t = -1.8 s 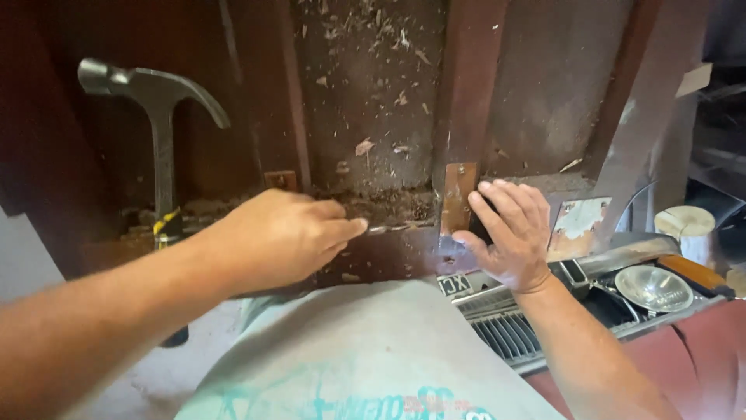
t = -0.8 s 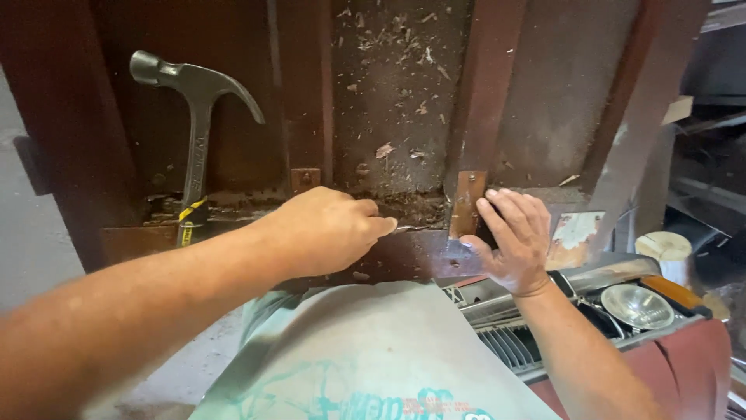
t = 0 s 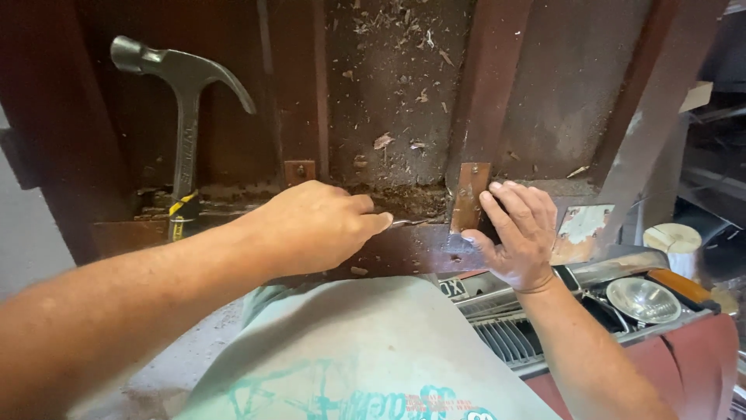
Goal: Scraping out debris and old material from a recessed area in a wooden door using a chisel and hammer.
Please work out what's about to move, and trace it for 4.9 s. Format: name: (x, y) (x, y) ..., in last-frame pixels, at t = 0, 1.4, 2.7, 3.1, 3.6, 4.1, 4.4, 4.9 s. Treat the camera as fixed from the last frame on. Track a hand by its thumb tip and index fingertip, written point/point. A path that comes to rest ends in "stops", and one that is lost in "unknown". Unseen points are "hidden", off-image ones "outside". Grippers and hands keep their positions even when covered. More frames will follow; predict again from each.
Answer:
chisel with black handle: (371, 225) (376, 235) (451, 224) (471, 221) (463, 228) (396, 254) (450, 230) (462, 228)
left hand: (363, 232)/(373, 226) (364, 245)/(369, 234) (446, 241)/(432, 213) (460, 236)/(438, 227) (454, 231)/(429, 230) (409, 252)/(398, 241) (442, 232)/(439, 221) (451, 230)/(448, 223)
right hand: (462, 235)/(480, 195) (402, 261)/(410, 214) (444, 246)/(443, 208) (486, 228)/(483, 212) (499, 215)/(472, 244) (389, 272)/(388, 277) (490, 222)/(457, 248) (507, 226)/(473, 248)

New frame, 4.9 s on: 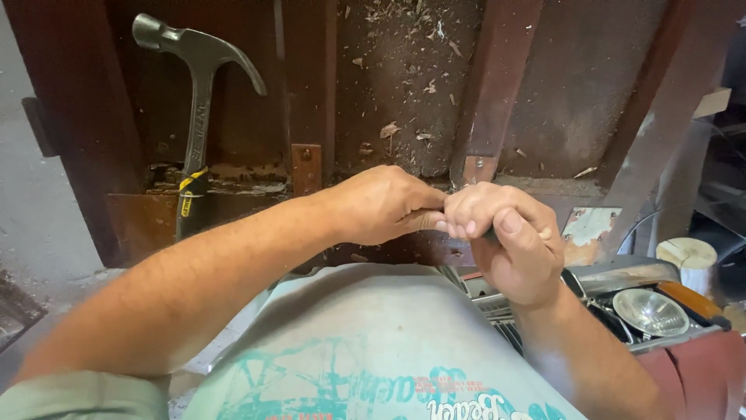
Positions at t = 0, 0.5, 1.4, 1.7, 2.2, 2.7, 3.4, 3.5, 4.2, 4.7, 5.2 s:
chisel with black handle: (459, 218) (448, 225) (452, 213) (447, 222) (461, 215) (463, 222) (454, 230) (447, 230) (426, 219) (411, 240) (415, 216)
left hand: (449, 220)/(448, 215) (445, 228)/(436, 224) (441, 220)/(453, 211) (442, 226)/(444, 220) (448, 218)/(457, 210) (451, 224)/(460, 217) (444, 234)/(451, 221) (438, 233)/(445, 221) (413, 222)/(426, 213) (405, 234)/(417, 221) (406, 223)/(421, 213)
right hand: (502, 216)/(468, 237) (475, 229)/(452, 252) (485, 210)/(458, 232) (471, 231)/(448, 249) (496, 223)/(466, 243) (496, 227)/(468, 248) (478, 240)/(457, 259) (463, 245)/(447, 263) (458, 214)/(425, 239) (415, 260)/(404, 275) (442, 209)/(413, 235)

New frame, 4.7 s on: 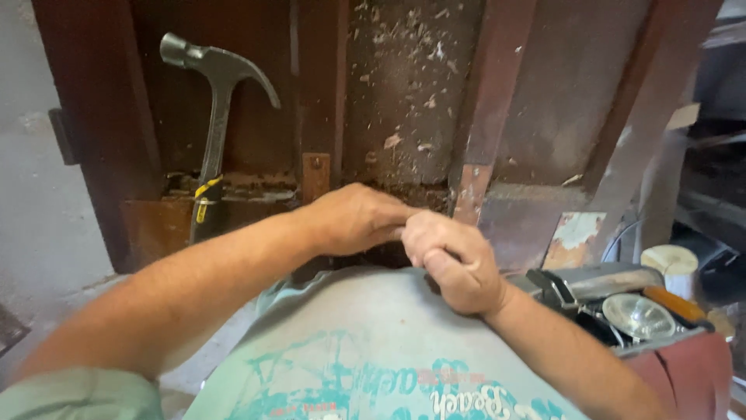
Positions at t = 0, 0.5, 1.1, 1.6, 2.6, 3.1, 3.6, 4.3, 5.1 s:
chisel with black handle: (417, 238) (422, 216) (417, 219) (411, 223) (395, 225) (394, 215) (384, 207) (396, 209) (369, 232)
left hand: (411, 234)/(421, 222) (411, 223)/(424, 215) (409, 222)/(419, 214) (405, 225)/(413, 220) (392, 226)/(398, 219) (387, 221)/(392, 215) (364, 209)/(379, 193) (300, 207)/(314, 190) (360, 241)/(367, 233)
right hand: (425, 253)/(414, 268) (450, 206)/(421, 230) (441, 217)/(417, 236) (434, 224)/(413, 240) (419, 228)/(390, 244) (415, 219)/(385, 234) (417, 199)/(377, 222) (417, 189)/(399, 227) (387, 231)/(364, 258)

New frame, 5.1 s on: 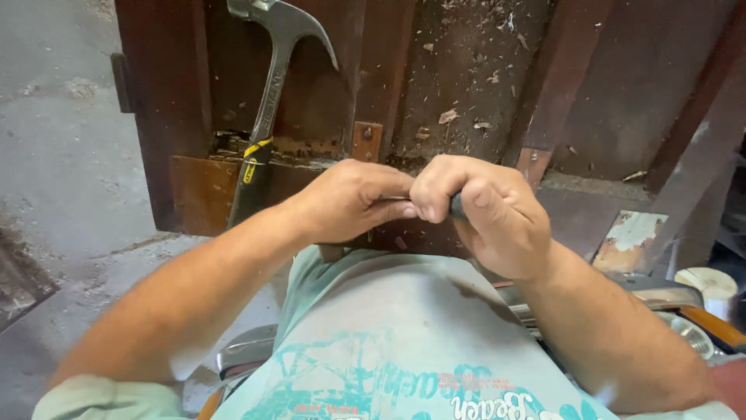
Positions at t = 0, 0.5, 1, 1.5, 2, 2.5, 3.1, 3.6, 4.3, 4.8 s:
chisel with black handle: (434, 198) (421, 206) (416, 206) (398, 211) (368, 197) (376, 203) (386, 183) (370, 190) (377, 186) (400, 169)
left hand: (415, 212)/(422, 205) (408, 211)/(412, 208) (404, 216)/(407, 209) (416, 229)/(395, 215) (387, 202)/(371, 197) (391, 190)/(380, 182) (386, 169)/(382, 156) (408, 217)/(408, 199) (411, 189)/(406, 184) (415, 205)/(421, 195)
right hand: (476, 186)/(433, 221) (446, 195)/(415, 226) (438, 196)/(404, 228) (413, 197)/(389, 231) (301, 193)/(354, 208) (300, 208)/(359, 213) (305, 155)/(368, 172) (315, 168)/(358, 181) (323, 140)/(367, 165) (370, 118)/(431, 149)

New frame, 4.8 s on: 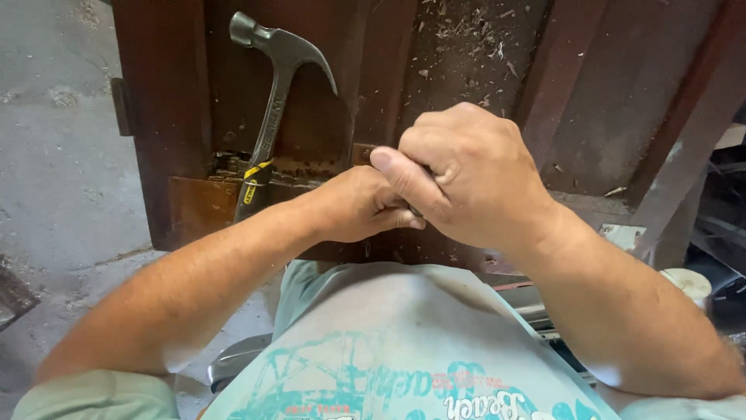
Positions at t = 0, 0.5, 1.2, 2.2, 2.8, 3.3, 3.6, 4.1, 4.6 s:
chisel with black handle: (406, 194) (395, 197) (372, 213) (385, 209) (359, 205) (356, 206) (351, 209) (376, 210) (367, 205)
left hand: (418, 224)/(423, 215) (424, 223)/(427, 209) (369, 227)/(388, 203) (404, 214)/(410, 191) (354, 215)/(352, 196) (344, 211)/(347, 194) (331, 225)/(332, 198) (359, 219)/(364, 204) (344, 212)/(355, 196)
right hand: (383, 152)/(439, 179) (351, 161)/(413, 180) (501, 130)/(523, 177) (482, 192)/(476, 186) (536, 188)/(539, 172) (527, 181)/(536, 171) stops

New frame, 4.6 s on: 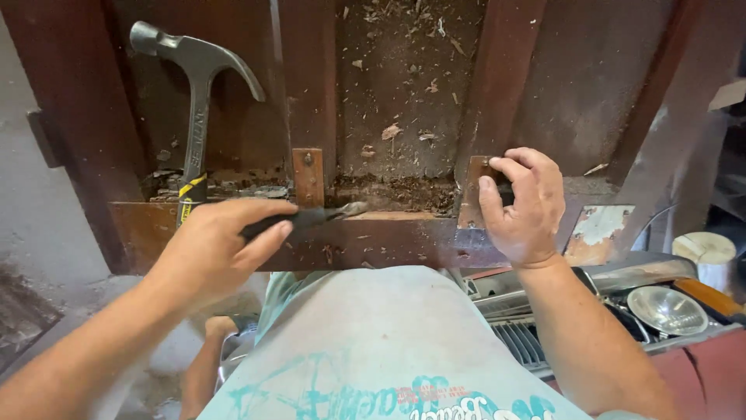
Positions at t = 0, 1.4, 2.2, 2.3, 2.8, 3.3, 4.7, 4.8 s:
claw hammer with black and yellow grip: (195, 156) (195, 156) (195, 156) (195, 156) (195, 156) (206, 171) (59, 317) (16, 288)
chisel with black handle: (307, 218) (366, 226) (211, 362) (175, 386) (61, 404) outside outside outside
left hand: (280, 228)/(294, 208) (352, 240)/(355, 217) (192, 404)/(198, 370) outside/(160, 392) outside/(48, 415) outside outside outside
right hand: (487, 175)/(494, 162) (492, 177)/(497, 166) (378, 269)/(379, 230) (365, 263)/(372, 227) (351, 250)/(360, 233) (134, 272)/(162, 217) outside outside

